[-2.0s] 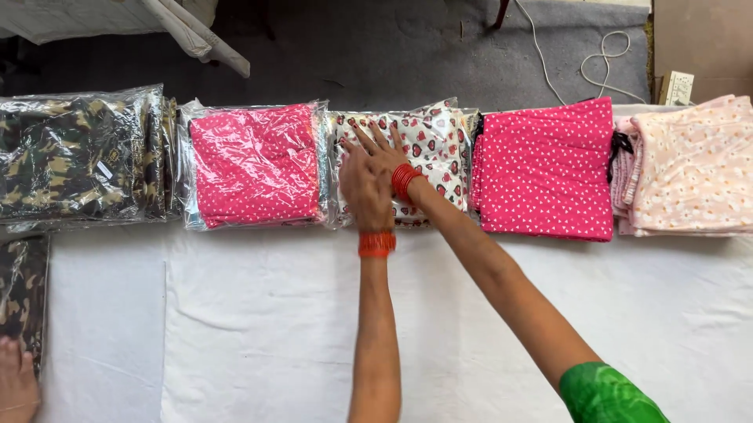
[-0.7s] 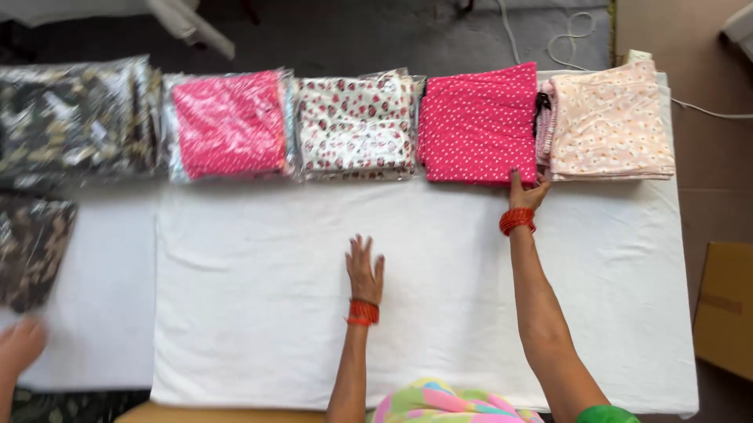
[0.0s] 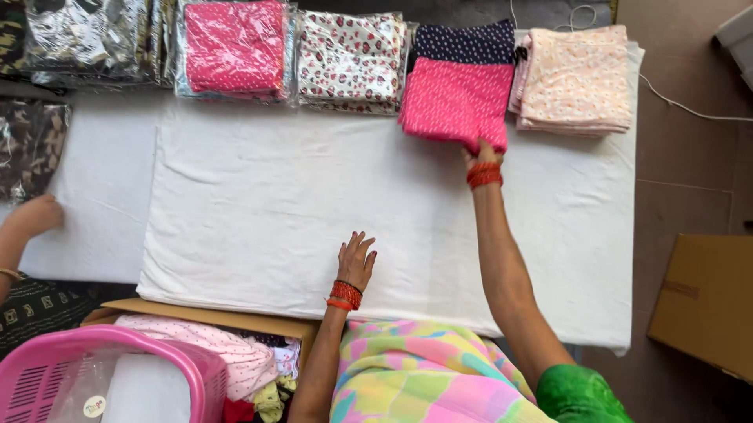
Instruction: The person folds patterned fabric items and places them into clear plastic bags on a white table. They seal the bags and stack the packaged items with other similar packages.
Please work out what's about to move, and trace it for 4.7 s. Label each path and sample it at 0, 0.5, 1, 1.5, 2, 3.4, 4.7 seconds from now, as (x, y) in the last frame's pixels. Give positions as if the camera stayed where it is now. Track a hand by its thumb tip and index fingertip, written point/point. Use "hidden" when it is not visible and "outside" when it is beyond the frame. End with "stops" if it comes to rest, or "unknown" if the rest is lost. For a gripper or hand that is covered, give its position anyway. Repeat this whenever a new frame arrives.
pink dotted shorts: (456, 103) (468, 233) (469, 234) (470, 236) (473, 236) (469, 227) (469, 227)
clear plastic bag: (100, 388) (100, 388) (100, 388) (102, 396) (100, 397) (341, 251) (335, 216)
white paper sheet: (148, 390) (148, 390) (148, 390) (171, 404) (169, 404) (143, 377) (143, 377)
left hand: (373, 251)/(372, 239) (331, 248)/(327, 234) (188, 350)/(175, 340) (175, 345)/(163, 342) (162, 347)/(158, 347) (401, 217)/(397, 206) (398, 237)/(375, 210)
right hand: (482, 137)/(491, 138) (500, 268)/(511, 267) (504, 268)/(513, 273) (505, 271)/(513, 274) (506, 270)/(514, 274) (431, 236)/(436, 228) (392, 245)/(395, 229)

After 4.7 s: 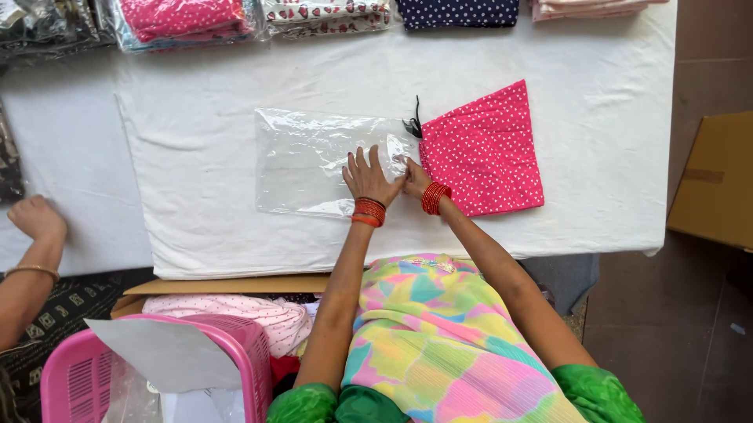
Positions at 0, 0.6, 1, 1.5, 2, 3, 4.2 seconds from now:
pink dotted shorts: (485, 153) (485, 153) (485, 153) (471, 157) (486, 157) (471, 137) (449, 133)
clear plastic bag: (329, 162) (320, 164) (314, 158) (325, 165) (327, 168) (334, 170) (341, 183)
left hand: (402, 173)/(371, 148) (359, 178)/(365, 164) (363, 167)/(365, 144) (380, 161)/(376, 136) (389, 179)/(390, 175) (422, 157)/(423, 144) (415, 171)/(415, 168)
right hand: (396, 182)/(396, 164) (392, 179)/(391, 158) (489, 156)/(509, 142) (463, 196)/(475, 197) (471, 194)/(471, 191) (507, 166)/(503, 148) (443, 187)/(447, 156)

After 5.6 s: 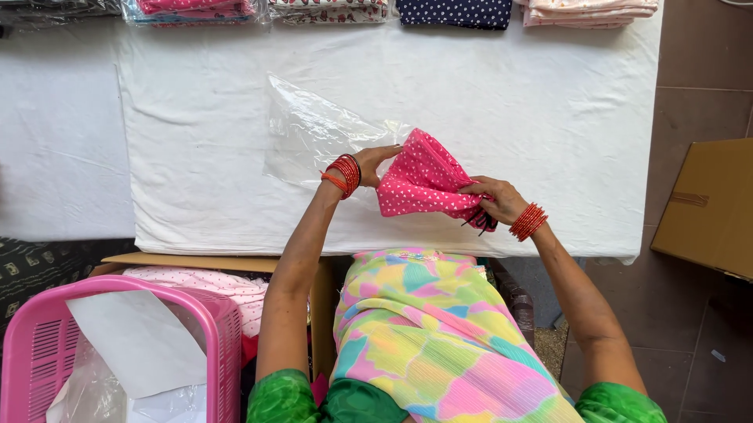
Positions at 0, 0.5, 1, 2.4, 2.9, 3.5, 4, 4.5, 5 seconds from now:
pink dotted shorts: (426, 180) (424, 177) (403, 190) (389, 153) (381, 156) (374, 143) (363, 137) (366, 132) (379, 138)
clear plastic bag: (324, 135) (315, 140) (335, 149) (398, 158) (386, 160) (375, 145) (367, 139) (375, 142) (389, 150)
left hand: (387, 190)/(405, 147) (374, 195)/(400, 148) (395, 181)/(421, 140) (318, 158)/(312, 154) (312, 164)/(309, 157) (439, 203)/(440, 169) (423, 193)/(425, 169) (357, 142)/(344, 120) (365, 146)/(352, 118)
right hand: (478, 201)/(459, 191) (464, 200)/(448, 190) (434, 210)/(421, 200) (405, 201)/(388, 181) (363, 172)/(358, 136) (354, 170)/(348, 135) (347, 150)/(350, 134) (359, 195)/(349, 171) (455, 188)/(457, 163)

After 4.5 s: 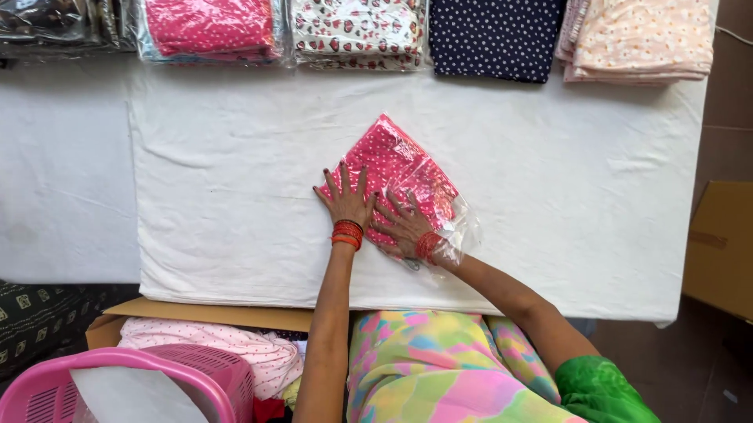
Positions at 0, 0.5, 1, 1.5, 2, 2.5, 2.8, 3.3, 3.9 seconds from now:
pink dotted shorts: (388, 182) (400, 188) (406, 192) (407, 189) (401, 188) (396, 186) (397, 187) (394, 190) (390, 210)
clear plastic bag: (397, 192) (411, 201) (409, 198) (410, 194) (407, 196) (402, 196) (401, 195) (396, 193) (390, 214)
left hand: (378, 191)/(364, 167) (386, 195)/(374, 167) (438, 289)/(448, 261) (427, 282)/(431, 261) (405, 281)/(414, 277) (391, 261)/(362, 252) (392, 271)/(375, 244) (363, 260)/(363, 257) (369, 264)/(368, 257)
right hand: (379, 248)/(369, 222) (477, 243)/(481, 217) (472, 223)/(464, 198) (492, 218)/(481, 192) (488, 228)/(479, 212) (470, 220)/(473, 212) (474, 234)/(464, 214) (466, 222)/(468, 219) (424, 287)/(425, 283)

